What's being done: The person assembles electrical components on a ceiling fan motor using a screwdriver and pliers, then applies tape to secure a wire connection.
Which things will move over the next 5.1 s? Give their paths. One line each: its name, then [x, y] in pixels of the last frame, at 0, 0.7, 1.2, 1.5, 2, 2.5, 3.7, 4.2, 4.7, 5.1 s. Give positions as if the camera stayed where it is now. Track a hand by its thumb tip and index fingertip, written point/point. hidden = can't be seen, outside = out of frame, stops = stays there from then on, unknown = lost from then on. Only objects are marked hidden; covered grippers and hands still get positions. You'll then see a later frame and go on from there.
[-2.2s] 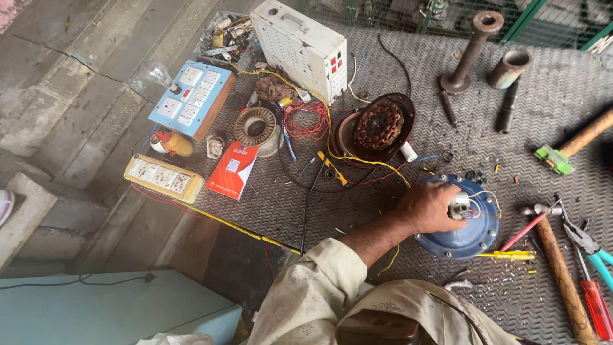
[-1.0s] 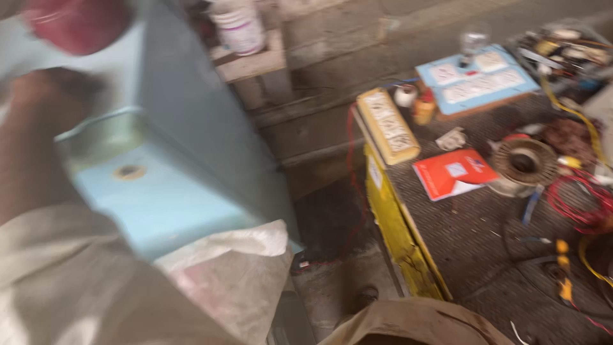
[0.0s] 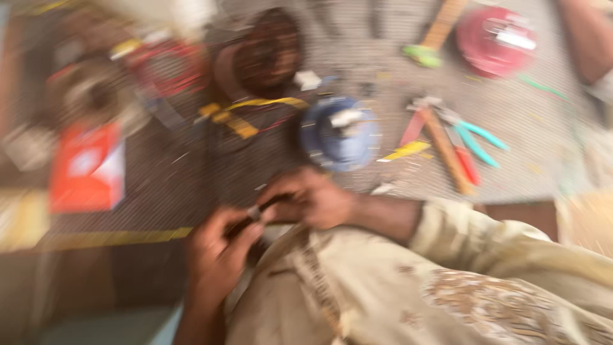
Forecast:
black electrical tape roll: [244, 223] [250, 220] [246, 202] [236, 193] [257, 166] [264, 168] [267, 187] [219, 164] [215, 178] [214, 178]
teal-handled pliers: [465, 131] [465, 131] [416, 109] [422, 131] [351, 177] [294, 177] [279, 229] [342, 197] [257, 273] [254, 198]
short white tie wire: [254, 213] [242, 214] [246, 209] [236, 198] [254, 172] [264, 169] [270, 184] [222, 170] [217, 183] [218, 184]
left hand: [256, 226]/[254, 218] [247, 219]/[246, 205] [251, 218]/[236, 194] [241, 208]/[233, 192] [254, 187]/[247, 158] [268, 188]/[253, 164] [272, 188]/[282, 187] [217, 185]/[229, 187] [220, 196]/[230, 179] [222, 200]/[232, 180]
right hand: [268, 219]/[259, 206] [434, 152]/[444, 122] [430, 140]/[443, 123] [438, 142]/[442, 119] [383, 159]/[376, 122] [341, 161]/[311, 123] [341, 199]/[316, 178] [392, 198]/[354, 152] [355, 189]/[317, 173] [319, 177]/[295, 111]

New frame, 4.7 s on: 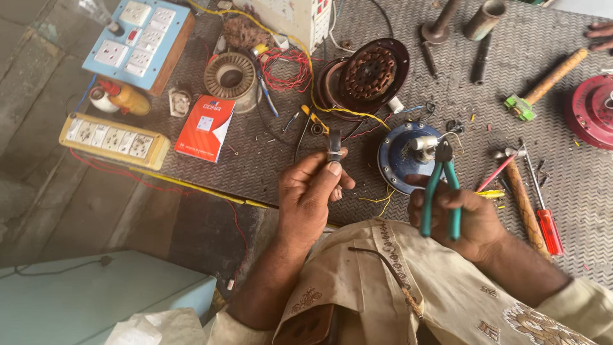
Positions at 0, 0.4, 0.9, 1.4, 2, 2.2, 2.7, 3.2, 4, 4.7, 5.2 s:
black electrical tape roll: [334, 149] [333, 149] [345, 162] [351, 157] [350, 170] [352, 182] [355, 181] [359, 180] [352, 203] [322, 175] [330, 184]
teal-handled pliers: [443, 174] [402, 155] [376, 159] [382, 162] [384, 170] [391, 184] [392, 184] [391, 178] [426, 198] [311, 134] [305, 137]
short white tie wire: [334, 153] [335, 155] [345, 159] [351, 165] [351, 162] [359, 171] [362, 173] [360, 175] [378, 193] hidden hidden
left hand: [334, 165]/[345, 154] [334, 168]/[345, 156] [344, 173]/[357, 164] [352, 178]/[358, 180] [345, 176]/[353, 179] [344, 191]/[350, 194] [349, 194]/[358, 201] [357, 188]/[370, 186] [344, 208]/[342, 207] [313, 179]/[331, 175] [324, 189]/[320, 176]
right hand: [450, 203]/[413, 180] [416, 182]/[420, 114] [398, 169]/[386, 117] [397, 164]/[383, 118] [402, 209]/[370, 177] [425, 233]/[368, 203] [424, 247]/[388, 219] [409, 196]/[404, 139] [446, 218]/[428, 189] [342, 159]/[329, 140] [343, 192]/[343, 179]

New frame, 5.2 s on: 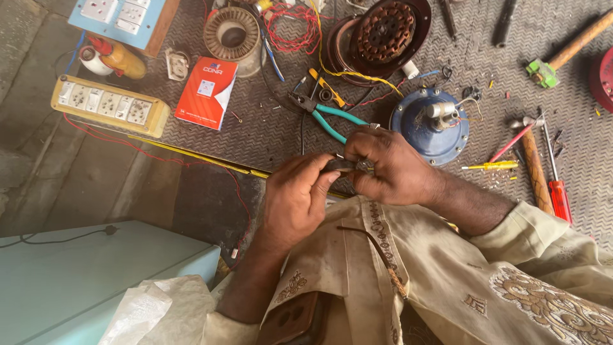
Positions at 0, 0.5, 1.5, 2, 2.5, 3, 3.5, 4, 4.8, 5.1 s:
black electrical tape roll: [341, 166] [353, 185] [347, 170] [343, 175] [336, 183] [321, 185] [322, 197] [325, 188] [273, 198] [217, 214]
left hand: [334, 172]/[331, 157] [356, 209]/[335, 196] [350, 195]/[343, 179] [353, 194]/[333, 183] [338, 206]/[331, 176] [315, 197]/[313, 176] [317, 194]/[320, 173] [321, 183]/[321, 157] [260, 188]/[254, 187] [207, 208]/[199, 197]
right hand: [353, 174]/[354, 160] [365, 175]/[360, 164] [354, 168]/[340, 152] [358, 182]/[345, 163] [355, 179]/[344, 168] [345, 189]/[341, 173] [334, 195]/[332, 183] [336, 171]/[336, 168] [293, 185]/[273, 160] [268, 129]/[263, 122]

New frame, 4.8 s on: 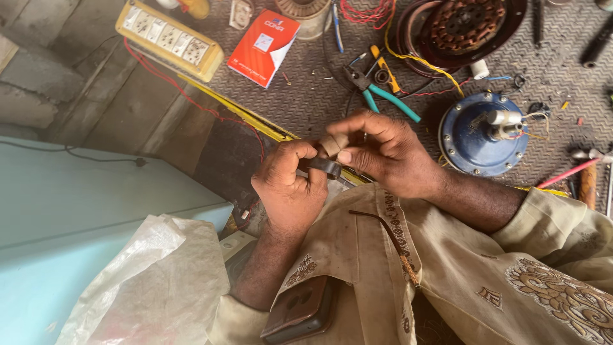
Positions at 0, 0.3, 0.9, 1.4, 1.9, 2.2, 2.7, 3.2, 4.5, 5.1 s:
black electrical tape roll: [324, 165] [264, 166] [289, 167] [302, 144] [272, 145] [285, 138] [321, 132] [323, 150] [338, 190] [333, 187]
left hand: [313, 153]/[310, 148] [257, 159]/[255, 145] [273, 162]/[268, 146] [310, 164]/[298, 152] [260, 160]/[266, 155] [280, 152]/[287, 145] [308, 145]/[312, 116] [301, 131]/[291, 137] [325, 194]/[325, 192] [320, 189]/[320, 185]
right hand: [346, 158]/[334, 129] [333, 100]/[331, 92] [303, 165]/[302, 167] [321, 142]/[323, 147] [390, 86]/[388, 89] [335, 159]/[327, 128] [335, 154]/[341, 152] [340, 163]/[346, 162] [351, 194]/[353, 195] [345, 192]/[347, 193]

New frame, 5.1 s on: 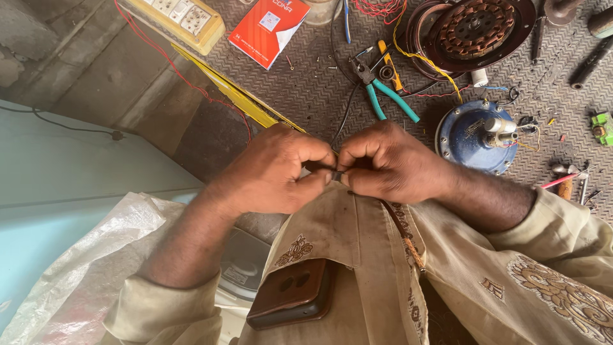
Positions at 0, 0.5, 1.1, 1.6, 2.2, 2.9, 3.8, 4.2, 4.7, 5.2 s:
black electrical tape roll: [336, 175] [341, 181] [341, 186] [336, 187] [345, 184] [335, 186] [344, 194] [343, 194] [346, 198] [345, 183]
left hand: [325, 175]/[324, 172] [327, 180]/[328, 182] [324, 186]/[323, 184] [308, 191]/[314, 199] [321, 189]/[328, 192] [302, 196]/[320, 200] [332, 201]/[323, 198] [333, 202]/[328, 200] [337, 202]/[328, 200] [334, 186]/[327, 189]
right hand: [347, 181]/[349, 183] [353, 183]/[357, 181] [355, 192]/[354, 192] [360, 187]/[356, 190] [365, 185]/[364, 182] [360, 187]/[353, 185] [356, 196]/[352, 194] [355, 193]/[353, 194] [357, 198]/[354, 197] [357, 192]/[347, 187]

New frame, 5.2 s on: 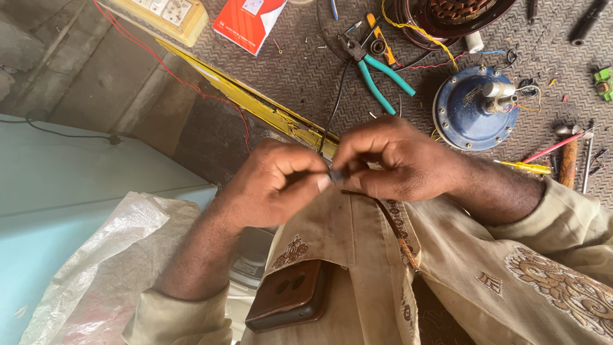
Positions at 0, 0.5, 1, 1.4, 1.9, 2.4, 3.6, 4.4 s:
black electrical tape roll: [336, 175] [347, 144] [354, 149] [355, 153] [354, 154] [358, 154] [354, 147] [351, 142]
left hand: [325, 180]/[319, 183] [339, 155]/[345, 144] [347, 160]/[353, 146] [345, 162]/[351, 148] [342, 162]/[350, 149] [346, 165]/[350, 152] [346, 152]/[347, 144] [347, 147]/[343, 146]
right hand: [349, 184]/[338, 179] [364, 156]/[360, 139] [363, 146]/[364, 136] [361, 151]/[363, 143] [362, 154]/[362, 149] [365, 138]/[364, 135] [358, 148]/[365, 140] [356, 146]/[360, 136]

